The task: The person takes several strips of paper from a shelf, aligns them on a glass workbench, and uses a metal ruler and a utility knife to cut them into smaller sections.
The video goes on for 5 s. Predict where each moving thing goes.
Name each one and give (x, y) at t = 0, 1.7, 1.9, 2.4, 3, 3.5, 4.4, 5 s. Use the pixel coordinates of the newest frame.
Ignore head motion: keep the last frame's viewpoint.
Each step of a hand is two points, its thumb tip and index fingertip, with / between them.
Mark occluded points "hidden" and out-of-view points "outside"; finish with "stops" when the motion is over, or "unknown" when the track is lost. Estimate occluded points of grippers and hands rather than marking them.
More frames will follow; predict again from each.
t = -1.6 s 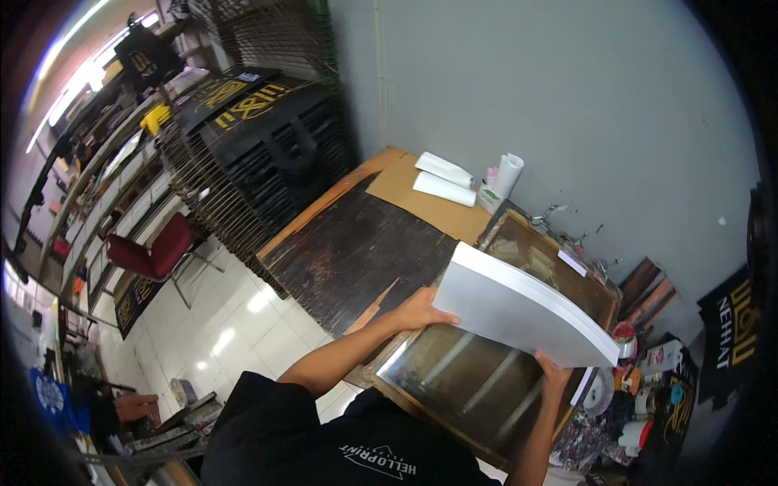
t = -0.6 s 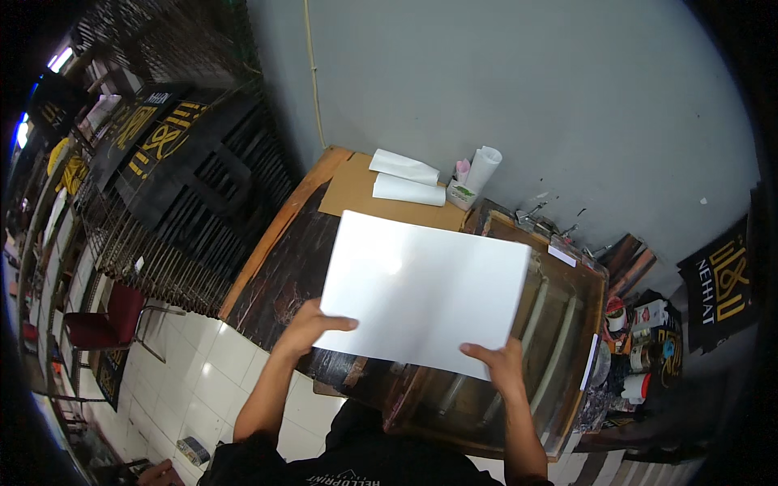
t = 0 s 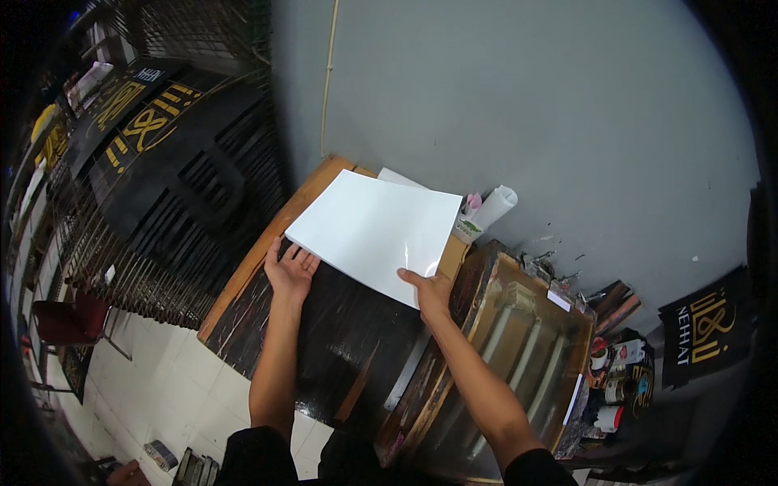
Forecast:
left hand: (276, 237)/(305, 236) (495, 439)/(513, 439) (505, 449)/(525, 447) (475, 452)/(464, 464) (441, 417)/(435, 397) stops
right hand: (402, 271)/(413, 265) (523, 450)/(511, 456) (537, 463)/(532, 455) (537, 457)/(534, 450) (574, 374)/(576, 365) (573, 380)/(573, 371) (573, 391)/(578, 378) (557, 420)/(566, 411)

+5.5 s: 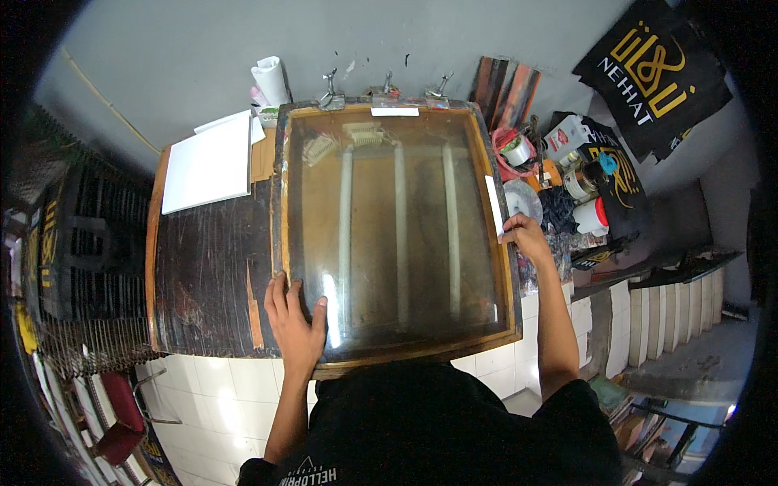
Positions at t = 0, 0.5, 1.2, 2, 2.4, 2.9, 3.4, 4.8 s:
right hand: (500, 239)/(505, 231) (493, 189)/(492, 172) (493, 185)/(491, 172) (493, 184)/(491, 174) (492, 178)/(491, 173) (483, 173)/(487, 162) (419, 143)/(429, 132) (416, 112)/(419, 115)

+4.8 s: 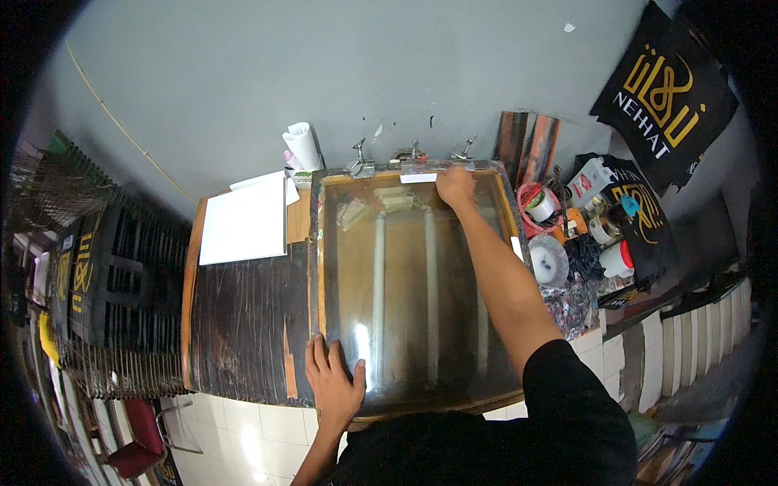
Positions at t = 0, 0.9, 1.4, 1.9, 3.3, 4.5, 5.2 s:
short white paper strip: (421, 177) (519, 261) (518, 267) (552, 324) (565, 302) (550, 370) hidden
short white paper strip: (517, 249) (517, 249) (523, 278) (560, 332) (567, 303) (550, 370) hidden
left hand: (361, 364)/(334, 344) (359, 363)/(331, 343) (357, 364)/(330, 342) (354, 361)/(329, 340) (347, 358)/(323, 340) (320, 410)/(343, 390) (305, 394)/(304, 391)
right hand: (441, 174)/(444, 176) (517, 245)/(519, 241) (513, 236)/(514, 235) (576, 339)/(575, 338) (587, 296)/(586, 289) (424, 412)/(432, 411) (407, 401)/(404, 385)

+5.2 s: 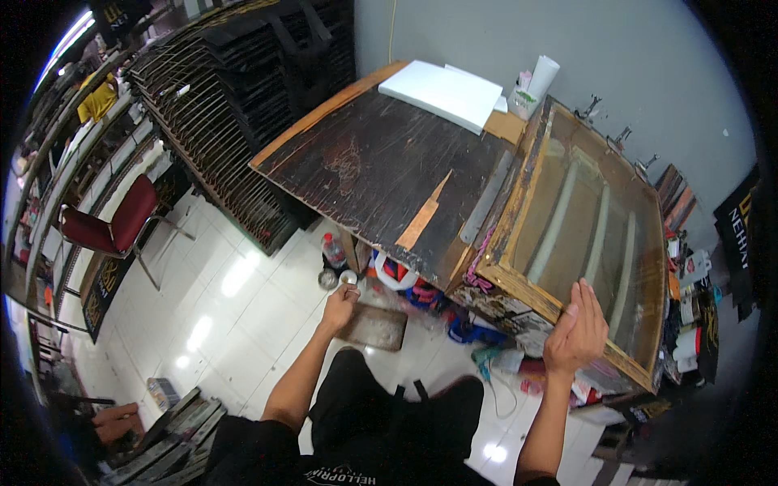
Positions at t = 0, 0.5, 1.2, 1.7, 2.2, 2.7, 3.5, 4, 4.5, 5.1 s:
left hand: (357, 290)/(356, 289) (365, 232)/(362, 225) (356, 239)/(349, 236) (366, 259)/(370, 261) (369, 256)/(373, 253) (369, 248)/(373, 246) (365, 254)/(368, 253) (362, 259)/(365, 257) (364, 265)/(367, 261) (365, 268)/(362, 271)
right hand: (575, 304)/(578, 286) (574, 294)/(578, 287) (574, 297)/(579, 293) (588, 301)/(594, 286) (581, 311)/(583, 299) (576, 309)/(577, 298) (573, 303)/(575, 303) (580, 311)/(583, 298) (584, 309)/(592, 293) (614, 307)/(629, 282)

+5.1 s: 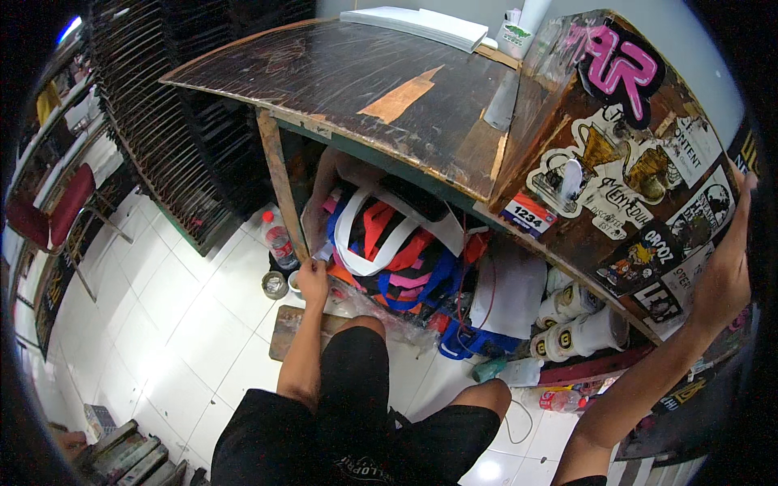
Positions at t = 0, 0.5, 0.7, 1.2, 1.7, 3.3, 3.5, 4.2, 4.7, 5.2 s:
long white paper strip: hidden (294, 259) (282, 310) (443, 395) (444, 401) (446, 387) (450, 379) (447, 397) (461, 406) (522, 430)
long white paper strip: hidden (295, 259) (283, 310) (438, 397) (439, 402) (436, 380) (442, 367) (443, 390) (457, 402) (505, 427)
pair of long white paper strips: hidden (317, 269) (317, 269) (317, 269) (329, 260) (328, 260) (326, 256) (313, 255) (317, 290) (485, 468)
left hand: (317, 260)/(313, 265) (275, 279)/(273, 287) (285, 321)/(279, 325) (323, 289)/(325, 290) (324, 273)/(326, 270) (326, 255)/(330, 256) (322, 248)/(326, 248) (303, 247)/(308, 252) (271, 256)/(275, 267) (397, 378)/(358, 378)

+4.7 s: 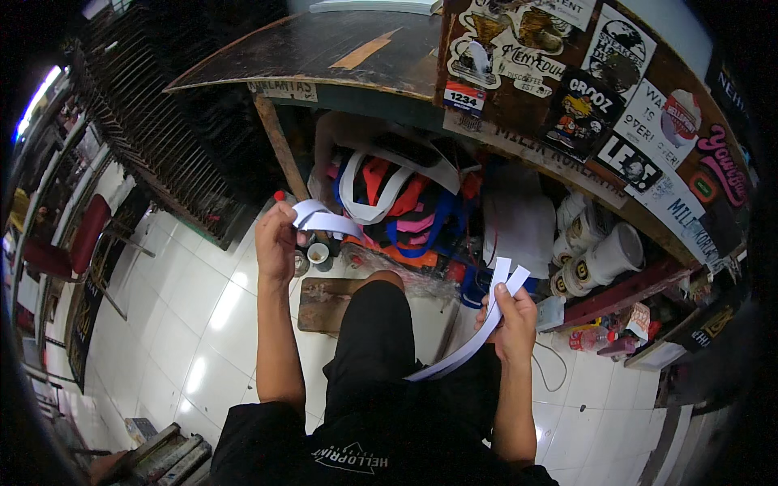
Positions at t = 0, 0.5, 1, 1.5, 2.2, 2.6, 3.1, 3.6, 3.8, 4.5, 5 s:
long white paper strip: (481, 334) (522, 299) hidden hidden hidden hidden (663, 47) (651, 50) (649, 47) (615, 31) (622, 35)
long white paper strip: (478, 330) (496, 302) hidden hidden hidden (728, 127) (659, 79) (649, 78) stops
pair of long white paper strips: (326, 220) (421, 258) hidden hidden hidden (684, 66) (653, 113) (650, 108) (656, 96) stops
left hand: (286, 210)/(291, 219) (374, 223)/(348, 240) unknown
right hand: (502, 284)/(494, 286) (516, 275)/(490, 257) unknown

